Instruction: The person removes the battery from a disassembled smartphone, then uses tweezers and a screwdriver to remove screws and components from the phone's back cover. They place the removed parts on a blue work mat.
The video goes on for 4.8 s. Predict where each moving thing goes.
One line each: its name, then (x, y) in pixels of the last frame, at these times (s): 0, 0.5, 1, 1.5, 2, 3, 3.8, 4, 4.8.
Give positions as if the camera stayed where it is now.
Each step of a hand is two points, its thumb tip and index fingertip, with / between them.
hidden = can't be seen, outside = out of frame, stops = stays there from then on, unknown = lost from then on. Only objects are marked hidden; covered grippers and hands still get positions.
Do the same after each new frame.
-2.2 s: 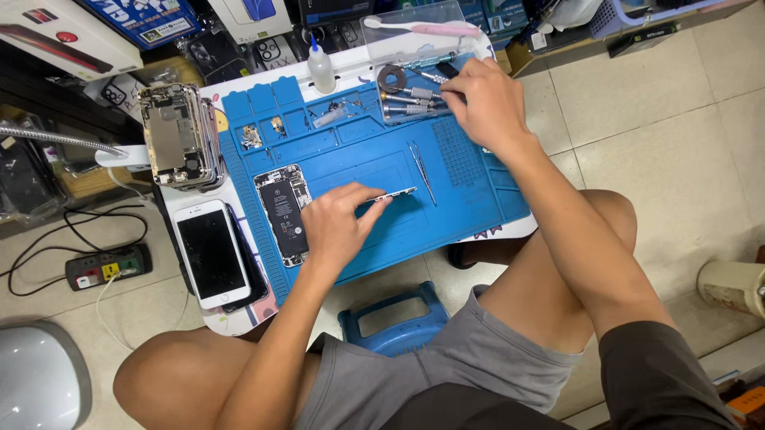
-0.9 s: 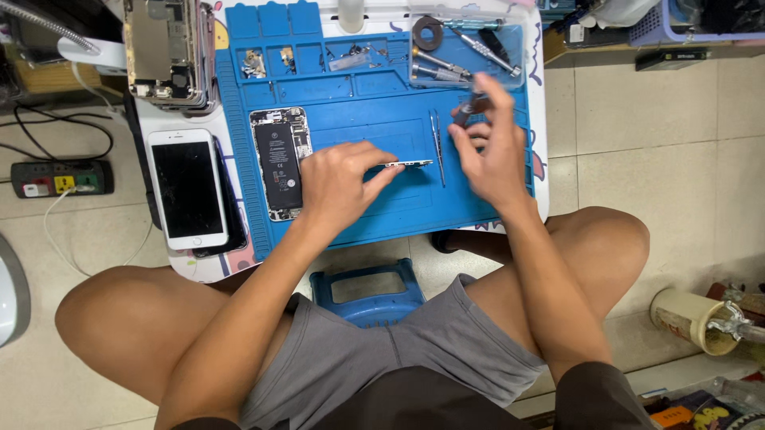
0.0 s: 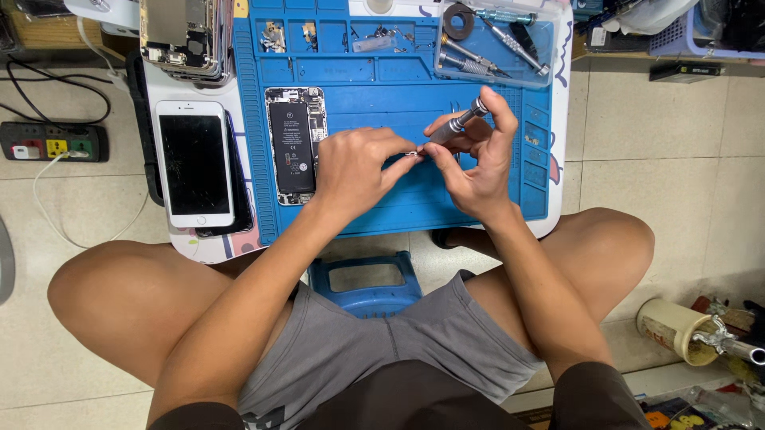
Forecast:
thin phone screen panel: (400, 155) (401, 155) (401, 155) (402, 153) (406, 154) (406, 154) (411, 153) (411, 155) (418, 157)
silver precision screwdriver: (455, 125) (452, 127) (440, 140) (433, 139) (453, 137) (440, 139) (470, 121) (470, 121) (473, 111)
right hand: (431, 143)/(490, 89) (428, 145)/(476, 97) (445, 139)/(460, 122) (448, 132)/(442, 119) (471, 121)/(475, 99) (446, 127)/(448, 114) (493, 106)/(507, 82) (493, 107)/(507, 84) (466, 107)/(471, 92)

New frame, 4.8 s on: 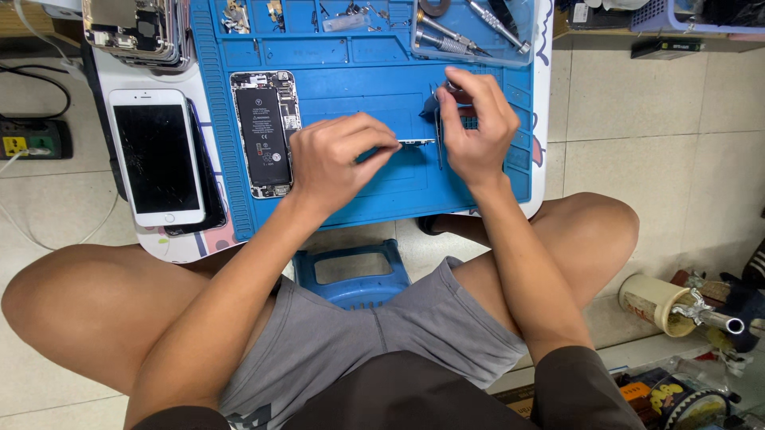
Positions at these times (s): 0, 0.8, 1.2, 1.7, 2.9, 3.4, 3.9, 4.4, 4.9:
silver precision screwdriver: (452, 91) (479, 101) (444, 124) (435, 129) (434, 126) (434, 127) (435, 126) (433, 124) (438, 121)
right hand: (444, 88)/(449, 71) (463, 101)/(466, 94) (419, 125)/(424, 119) (409, 132)/(414, 125) (412, 129)/(415, 123) (410, 131)/(413, 124) (411, 130)/(414, 124) (409, 127)/(413, 122) (414, 123)/(417, 120)

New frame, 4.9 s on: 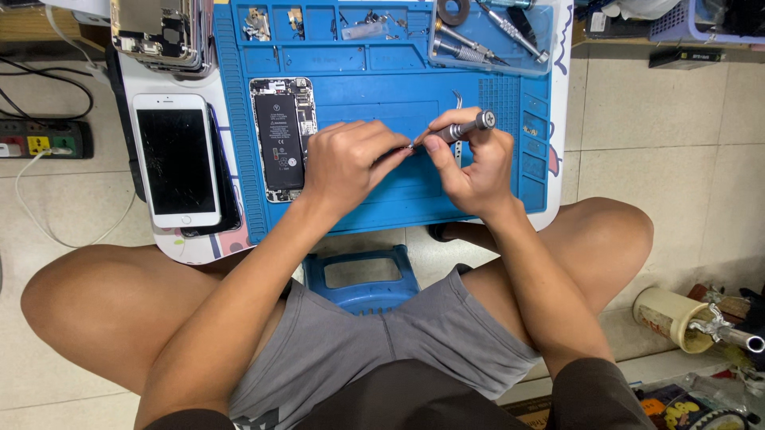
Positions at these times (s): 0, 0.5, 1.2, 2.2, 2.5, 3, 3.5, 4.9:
silver precision screwdriver: (455, 131) (447, 140) (452, 135) (457, 134) (459, 133) (468, 126) (469, 123) (465, 128)
right hand: (431, 133)/(434, 130) (423, 141)/(427, 133) (426, 137)/(430, 132) (432, 137)/(435, 133) (434, 136)/(439, 130) (441, 130)/(445, 120) stops

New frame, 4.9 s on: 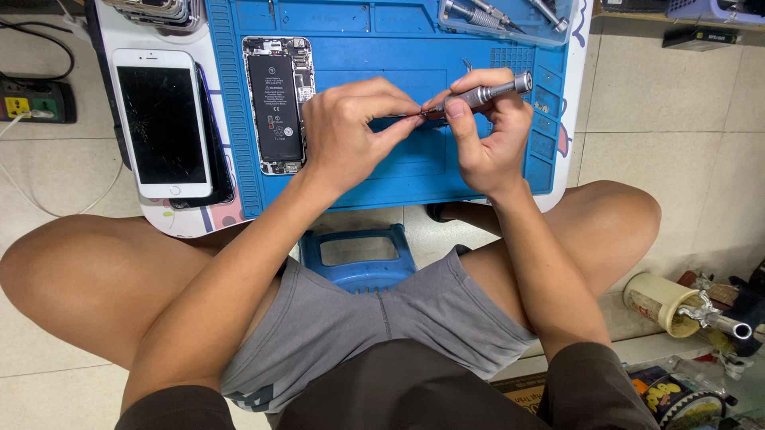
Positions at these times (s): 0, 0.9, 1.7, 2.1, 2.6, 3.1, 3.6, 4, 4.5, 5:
silver precision screwdriver: (479, 96) (478, 93) (470, 103) (467, 101) (459, 102) (451, 93) (449, 94) (448, 87) (444, 97) (444, 91)
right hand: (450, 99)/(457, 89) (449, 96)/(456, 86) (441, 102)/(446, 97) (440, 102)/(444, 97) (431, 103)/(436, 88) (463, 98)/(468, 55) (462, 81)/(462, 60) (451, 96)/(457, 50) (456, 85)/(460, 58) (460, 79)/(462, 51)

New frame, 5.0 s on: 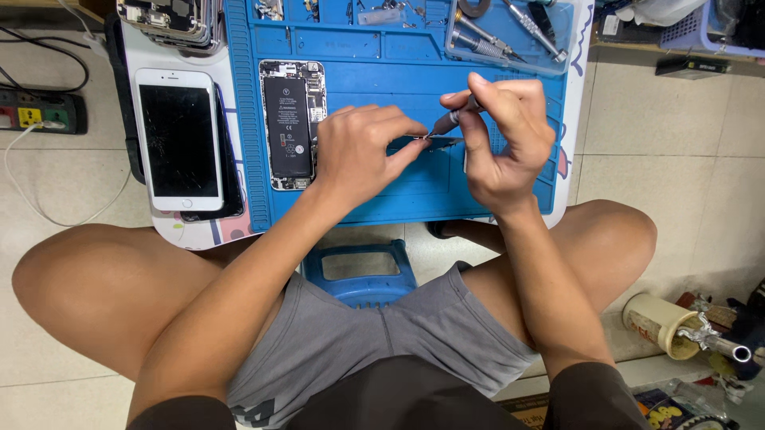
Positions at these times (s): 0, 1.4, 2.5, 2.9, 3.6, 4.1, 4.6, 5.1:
thin phone screen panel: (412, 139) (412, 142) (413, 138) (417, 139) (433, 140) (441, 142) stops
silver precision screwdriver: (453, 118) (530, 81) (507, 32) stops
curved metal tweezers: (470, 134) (470, 134) (470, 134) (484, 126) (607, 154) (615, 125) (595, 122) (595, 121)
left hand: (425, 137)/(422, 135) (419, 139)/(422, 138) (409, 144)/(417, 136) (397, 144)/(401, 138) (414, 145)/(424, 140) (426, 148)/(411, 141) (424, 146)/(414, 143) (430, 153)/(417, 145)
right hand: (467, 108)/(471, 83) (573, 53)/(569, 52) (501, 69)/(507, 69) (475, 104)/(481, 107) (585, 138)/(588, 129) (589, 108)/(589, 108) (572, 108)/(571, 106) (572, 107)/(569, 106)

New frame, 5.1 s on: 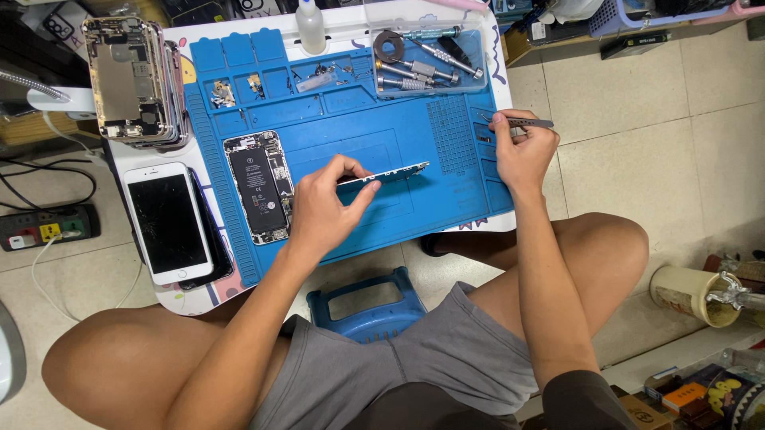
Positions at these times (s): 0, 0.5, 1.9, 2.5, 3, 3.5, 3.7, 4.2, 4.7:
thin phone screen panel: (382, 176) (381, 174) (364, 182) stops
curved metal tweezers: (518, 122) (525, 117) (415, 148) (430, 145) (422, 180) (415, 189) (413, 186) (416, 164) (412, 164)
left hand: (376, 184)/(362, 180) (358, 163)/(365, 170) (366, 178)/(370, 171) stops
right hand: (499, 114)/(496, 114) (498, 110)/(495, 109) (383, 162)/(380, 168) (393, 157)/(390, 158) (387, 176)/(384, 177) (380, 178)/(377, 182) (380, 178)/(376, 181) (385, 170)/(381, 171) (383, 170)/(379, 171)

